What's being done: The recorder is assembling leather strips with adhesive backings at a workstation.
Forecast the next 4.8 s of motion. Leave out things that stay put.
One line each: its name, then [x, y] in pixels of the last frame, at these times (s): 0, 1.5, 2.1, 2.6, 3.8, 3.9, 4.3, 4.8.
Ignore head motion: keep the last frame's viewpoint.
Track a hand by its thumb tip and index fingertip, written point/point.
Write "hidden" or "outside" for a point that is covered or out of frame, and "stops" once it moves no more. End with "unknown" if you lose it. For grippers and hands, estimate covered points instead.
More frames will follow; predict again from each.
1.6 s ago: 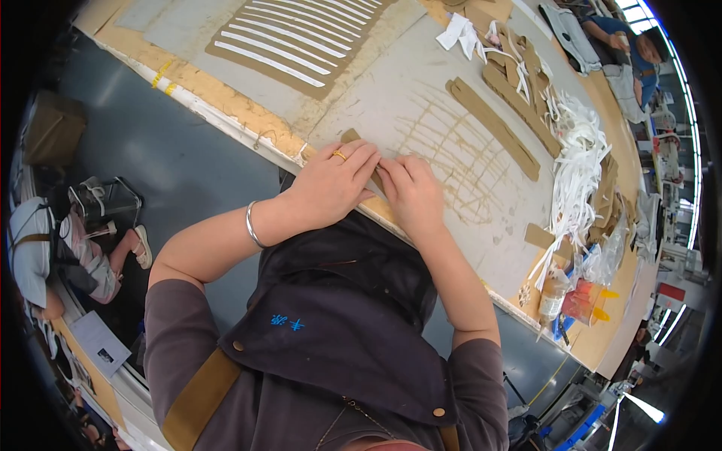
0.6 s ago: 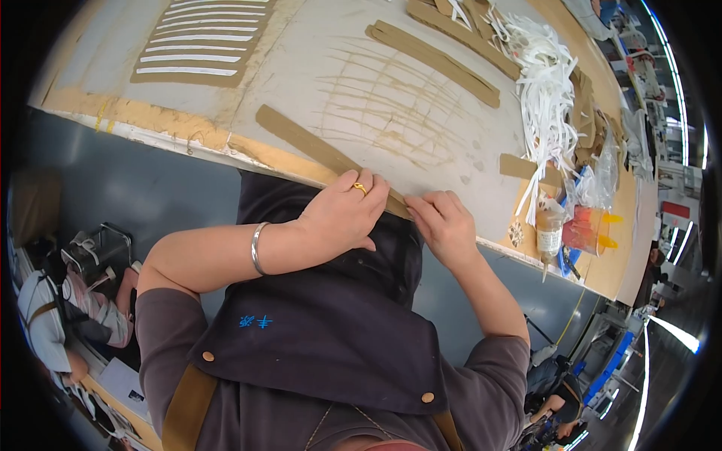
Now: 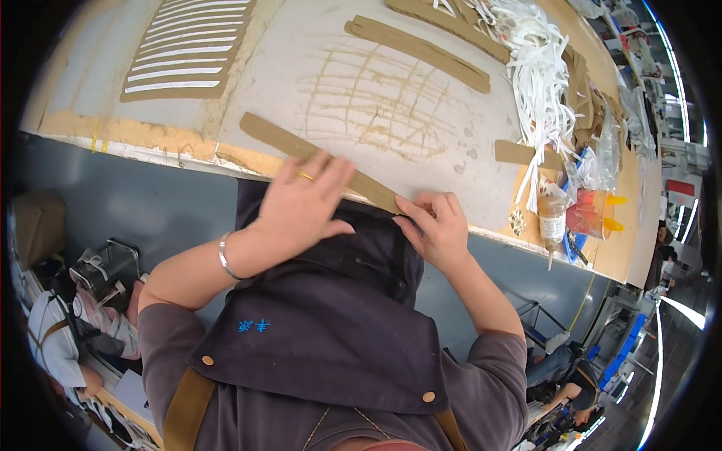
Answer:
tan leather strip: [329, 165] [410, 65] stops
tan leather strip with white tape: [171, 87] [169, 90] [69, 127] [297, 134] [307, 148] [303, 145] [301, 147] [322, 153]
left hand: [344, 227]/[349, 166] [206, 94]/[201, 91] [42, 143]/[45, 138] [310, 150]/[310, 138] [273, 145]/[289, 137] [264, 136]/[279, 115] [291, 160]/[290, 122] [328, 198]/[319, 132]
right hand: [403, 219]/[401, 201] [270, 76]/[247, 69] [273, 77]/[243, 67] [353, 136]/[353, 122] [331, 152]/[327, 145] [327, 150]/[323, 143] [312, 140]/[307, 133] [345, 158]/[344, 150]

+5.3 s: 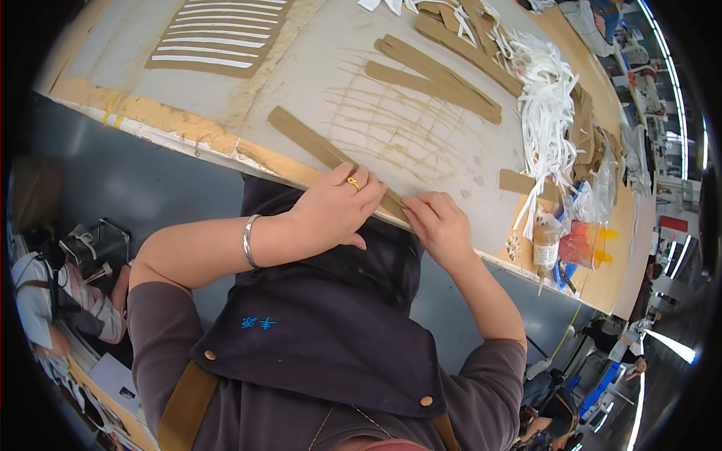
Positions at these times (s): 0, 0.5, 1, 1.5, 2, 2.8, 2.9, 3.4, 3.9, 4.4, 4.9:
tan leather strip with white tape: [342, 162] [347, 168] [354, 182] [446, 81] [438, 77] stops
tan leather strip with white tape: [201, 60] [201, 60] [201, 60] [201, 60] [197, 60] [203, 98] [296, 127] [345, 175] [331, 152] [321, 145] [341, 161]
left hand: [356, 243]/[383, 187] [364, 247]/[394, 194] [355, 205]/[369, 159] [267, 52]/[275, 37] [243, 70]/[243, 68] [263, 120]/[265, 113] [315, 151]/[320, 141] [314, 167]/[321, 152] [317, 142]/[321, 139] [285, 126]/[300, 103] [335, 200]/[347, 146]
right hand: [408, 212]/[407, 200] [419, 223]/[411, 203] [413, 233]/[414, 216] [518, 123]/[512, 111] [290, 72]/[269, 58] [272, 111]/[276, 87] [345, 136]/[344, 123] [377, 178]/[383, 160] [339, 155]/[340, 146] [338, 152]/[333, 142] [374, 179]/[373, 169]

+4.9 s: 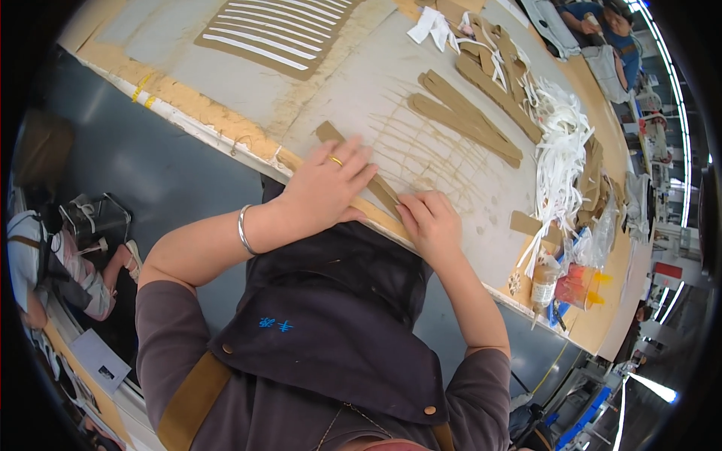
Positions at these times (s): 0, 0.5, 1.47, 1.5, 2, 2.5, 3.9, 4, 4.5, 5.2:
tan leather strip with white tape: [378, 186] [376, 186] [382, 193] [382, 192] [469, 110] [466, 116] stops
tan leather strip with white tape: [255, 50] [255, 50] [255, 50] [255, 50] [255, 50] [253, 49] [382, 199] [380, 195] [369, 177] [367, 179]
left hand: [361, 220]/[382, 171] [375, 263]/[412, 217] [357, 226]/[371, 164] [357, 224]/[369, 163] [373, 64]/[392, 53] [292, 77]/[294, 70] [352, 177]/[363, 163] [354, 178]/[363, 164] [354, 167]/[360, 157] [331, 157]/[350, 153]
right hand: [400, 206]/[401, 197] [427, 239]/[428, 228] [429, 260]/[435, 243] [429, 260]/[434, 245] [538, 176]/[538, 169] [362, 88]/[342, 68] [439, 222]/[446, 208] [404, 202]/[411, 185] [371, 183]/[377, 170] [381, 186]/[378, 177]

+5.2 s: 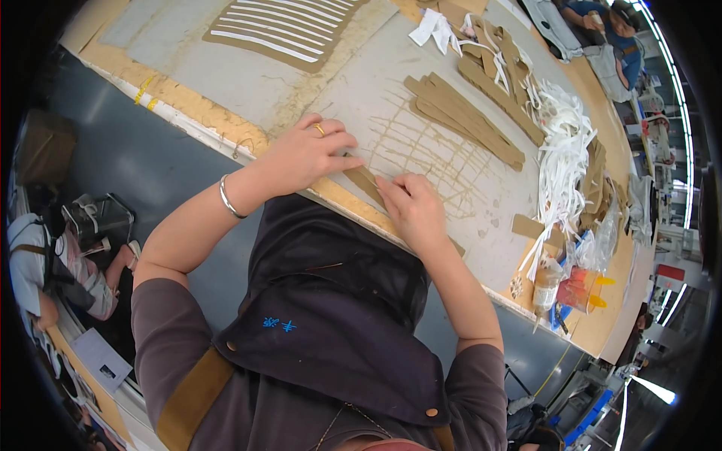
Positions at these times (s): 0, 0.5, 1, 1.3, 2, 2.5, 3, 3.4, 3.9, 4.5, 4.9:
tan leather strip with white tape: [369, 184] [376, 188] [373, 192] [378, 200] [367, 247] [468, 121] stops
tan leather strip with white tape: [264, 44] [264, 44] [264, 44] [264, 44] [264, 44] [264, 44] [265, 46] [161, 36] [343, 145] [388, 205] [372, 194]
left hand: [333, 162]/[352, 158] [359, 221]/[370, 164] [379, 269]/[411, 219] [381, 277]/[424, 239] [366, 236]/[394, 204] [311, 59]/[322, 48] [302, 67]/[298, 63] [122, 40]/[128, 38] [347, 164]/[354, 158] [362, 187]/[367, 169] [359, 182]/[361, 177]
right hand: [383, 191]/[380, 182] [392, 202]/[394, 193] [428, 246]/[429, 235] [437, 261]/[437, 247] [425, 280]/[428, 277] [529, 167]/[524, 155] [348, 82]/[331, 59] [345, 80]/[328, 58] [376, 137]/[371, 128] [432, 213]/[436, 200] [376, 197]/[381, 189]

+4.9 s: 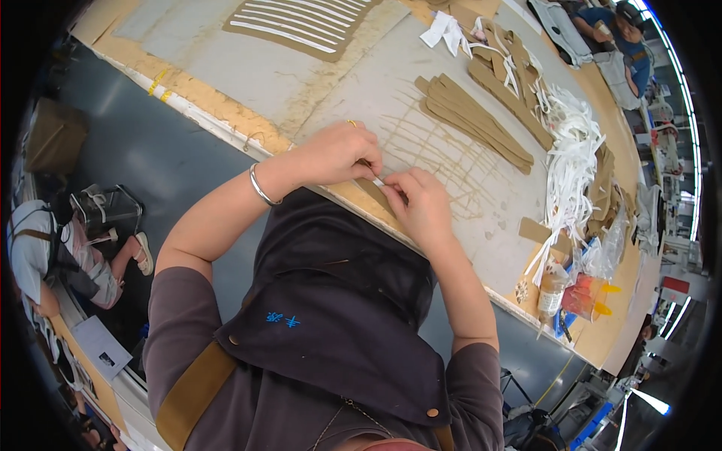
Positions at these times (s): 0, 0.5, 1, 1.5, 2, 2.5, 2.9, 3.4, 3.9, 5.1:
tan leather strip with white tape: [380, 188] [377, 188] [377, 183] [381, 188] [386, 197] [387, 203] [398, 206] [501, 127] [481, 120] [481, 120]
tan leather strip with white tape: [283, 34] [283, 34] [283, 34] [283, 34] [283, 34] [283, 34] [283, 34] [283, 34] [283, 34] [392, 180]
left hand: [368, 177]/[369, 172] [350, 168]/[367, 169] [359, 203]/[371, 156] [381, 261]/[410, 211] [391, 273]/[431, 239] [383, 274]/[426, 240] [338, 202]/[359, 143] [412, 77]/[439, 69] [307, 60]/[309, 52] [381, 186]/[386, 178]
right hand: [384, 192]/[389, 184] [393, 200]/[388, 186] [386, 186]/[384, 174] [427, 238]/[429, 226] [443, 259]/[443, 246] [439, 271]/[441, 250] [436, 263]/[440, 251] [546, 185]/[548, 178] [404, 93]/[389, 73] [421, 201]/[422, 183]

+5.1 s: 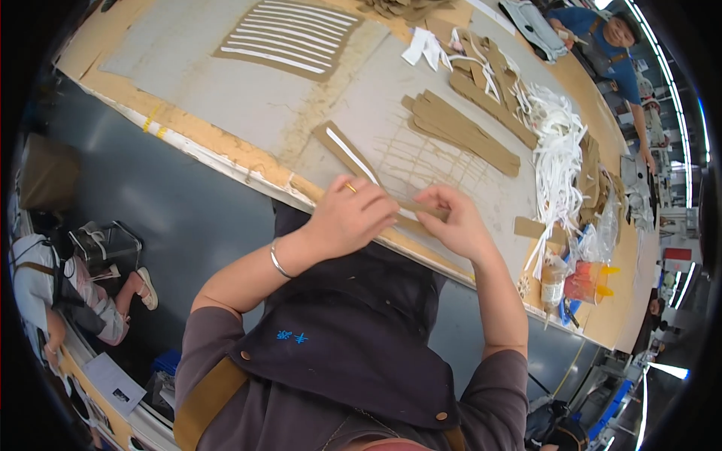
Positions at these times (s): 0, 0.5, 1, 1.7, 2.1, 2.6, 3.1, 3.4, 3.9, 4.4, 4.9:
tan leather strip with white tape: [389, 203] [387, 222] [376, 200] [364, 187] [382, 205] [376, 205] [375, 208] [381, 211] [450, 169] [469, 135] [469, 135]
tan leather strip with white tape: [273, 59] [273, 59] [273, 59] [273, 59] [273, 59] [273, 59] [273, 59] [273, 59] [273, 59] [270, 62] [196, 52]
left hand: [379, 209]/[383, 201] [365, 212]/[372, 197] [360, 189]/[363, 183] [329, 167]/[350, 145] [367, 235]/[382, 186] [391, 283]/[419, 236] [394, 292]/[424, 244] [348, 225]/[349, 159] [394, 143]/[417, 131] [304, 84]/[305, 79] [159, 62]/[172, 58]
right hand: [418, 218]/[417, 200] [403, 222]/[408, 207] [382, 205]/[385, 197] [375, 194]/[369, 180] [405, 225]/[403, 215] [438, 258]/[438, 247] [434, 273]/[436, 251] [432, 271]/[436, 250] [519, 204]/[520, 195] [405, 119]/[387, 98] [358, 98]/[342, 75]

